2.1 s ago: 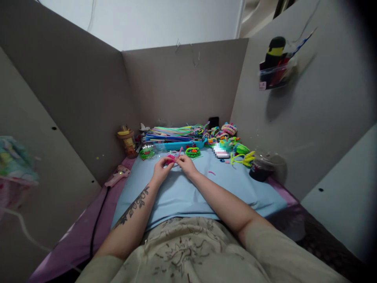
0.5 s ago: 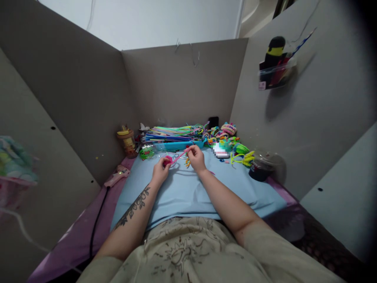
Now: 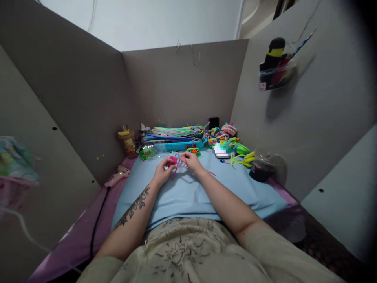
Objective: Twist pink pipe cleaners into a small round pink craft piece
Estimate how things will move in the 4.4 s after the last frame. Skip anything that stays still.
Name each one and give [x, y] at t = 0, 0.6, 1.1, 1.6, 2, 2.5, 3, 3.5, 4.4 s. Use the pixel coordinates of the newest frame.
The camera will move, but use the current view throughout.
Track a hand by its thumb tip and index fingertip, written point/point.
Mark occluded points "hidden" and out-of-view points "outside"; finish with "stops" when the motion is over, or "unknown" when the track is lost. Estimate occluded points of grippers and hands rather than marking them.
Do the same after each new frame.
round pink and white pipe cleaner craft piece: [173, 160] [169, 158] [154, 156] [169, 157] [169, 157] [170, 158] [171, 159] [171, 159] [166, 157]
left hand: [175, 165]/[173, 163] [172, 162]/[170, 161] [158, 156]/[156, 156] [173, 163]/[170, 160] [173, 164]/[171, 161] [173, 163]/[171, 161] [174, 164]/[172, 162] [176, 165]/[173, 164] [169, 160]/[163, 156]
right hand: [181, 158]/[181, 159] [173, 165]/[172, 160] [173, 178]/[169, 176] [177, 160]/[178, 161] [177, 159]/[176, 160] [178, 159]/[176, 160] [176, 160]/[176, 160] [175, 160]/[176, 162] [173, 165]/[172, 163]

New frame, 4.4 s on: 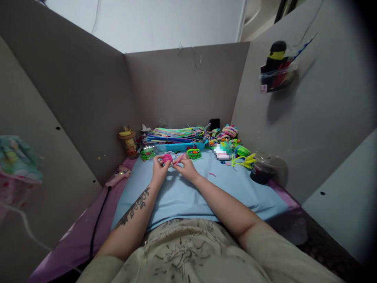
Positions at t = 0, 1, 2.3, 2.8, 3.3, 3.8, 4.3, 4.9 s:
round pink and white pipe cleaner craft piece: [167, 158] [170, 162] [177, 157] [171, 160] [170, 161] [168, 160] [170, 161] [172, 163]
left hand: [170, 161]/[163, 157] [174, 164]/[168, 154] [175, 165]/[171, 158] [176, 165]/[169, 157] [174, 164]/[170, 159] [173, 165]/[167, 156] [175, 166]/[170, 157] [175, 169]/[171, 159]
right hand: [173, 165]/[173, 164] [177, 161]/[177, 162] [183, 155]/[185, 160] [178, 159]/[178, 162] [177, 159]/[178, 163] [182, 156]/[184, 157] [187, 157]/[186, 156] [186, 153]/[187, 154]

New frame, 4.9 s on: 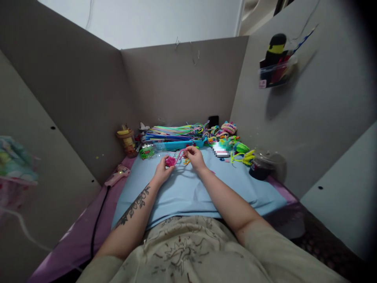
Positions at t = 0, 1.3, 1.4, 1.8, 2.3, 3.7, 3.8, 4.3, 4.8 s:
round pink and white pipe cleaner craft piece: [171, 161] [169, 160] [168, 160] [165, 159] [156, 158] [171, 160] stops
left hand: [174, 167]/[170, 157] [175, 165]/[169, 157] [175, 164]/[169, 158] [172, 162]/[167, 158] [163, 158]/[159, 158] [175, 164]/[172, 160] stops
right hand: [184, 151]/[186, 152] [172, 165]/[172, 154] [173, 163]/[172, 155] [174, 162]/[172, 161] [171, 177]/[167, 175] [176, 160]/[177, 160] [176, 159]/[179, 159] [176, 159]/[176, 161] [176, 162]/[177, 164]

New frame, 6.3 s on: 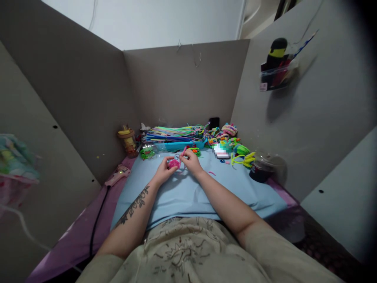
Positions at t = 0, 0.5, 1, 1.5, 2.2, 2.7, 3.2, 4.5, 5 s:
right hand: [180, 157]/[181, 158] [179, 157]/[179, 158] [177, 160]/[179, 160] [178, 159]/[181, 162] [179, 157]/[181, 160] [177, 159]/[179, 162] [185, 155]/[186, 153] [178, 161]/[179, 162] [176, 164]/[178, 161]

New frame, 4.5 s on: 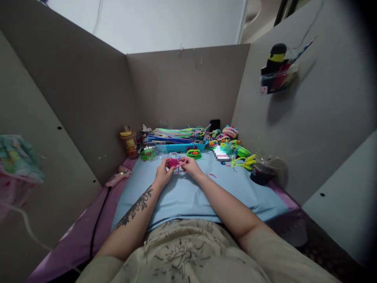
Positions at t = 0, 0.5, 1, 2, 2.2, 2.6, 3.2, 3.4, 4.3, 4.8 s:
round pink and white pipe cleaner craft piece: [173, 163] [172, 162] [166, 158] [171, 161] [172, 161] [172, 161] [172, 162] [170, 162] [174, 163] [168, 161]
left hand: [175, 167]/[172, 160] [175, 166]/[171, 159] [170, 161]/[164, 157] [175, 165]/[170, 160] [176, 165]/[171, 160] [176, 166]/[171, 160] [176, 167]/[172, 161] [175, 166]/[171, 160] [177, 167]/[176, 162] [173, 162]/[169, 160]
right hand: [179, 163]/[180, 164] [177, 166]/[179, 163] [174, 172]/[176, 167] [178, 162]/[179, 162] [178, 162]/[179, 162] [178, 161]/[179, 162] [177, 163]/[176, 163] [176, 164]/[175, 163] [178, 164]/[180, 166] [175, 167]/[175, 163]

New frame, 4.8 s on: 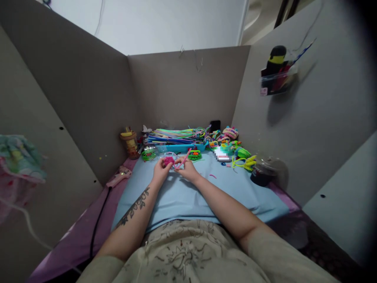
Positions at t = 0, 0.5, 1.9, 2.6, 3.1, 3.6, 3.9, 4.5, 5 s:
round pink and white pipe cleaner craft piece: [168, 161] [168, 161] [179, 157] [172, 160] [171, 160] [173, 162] stops

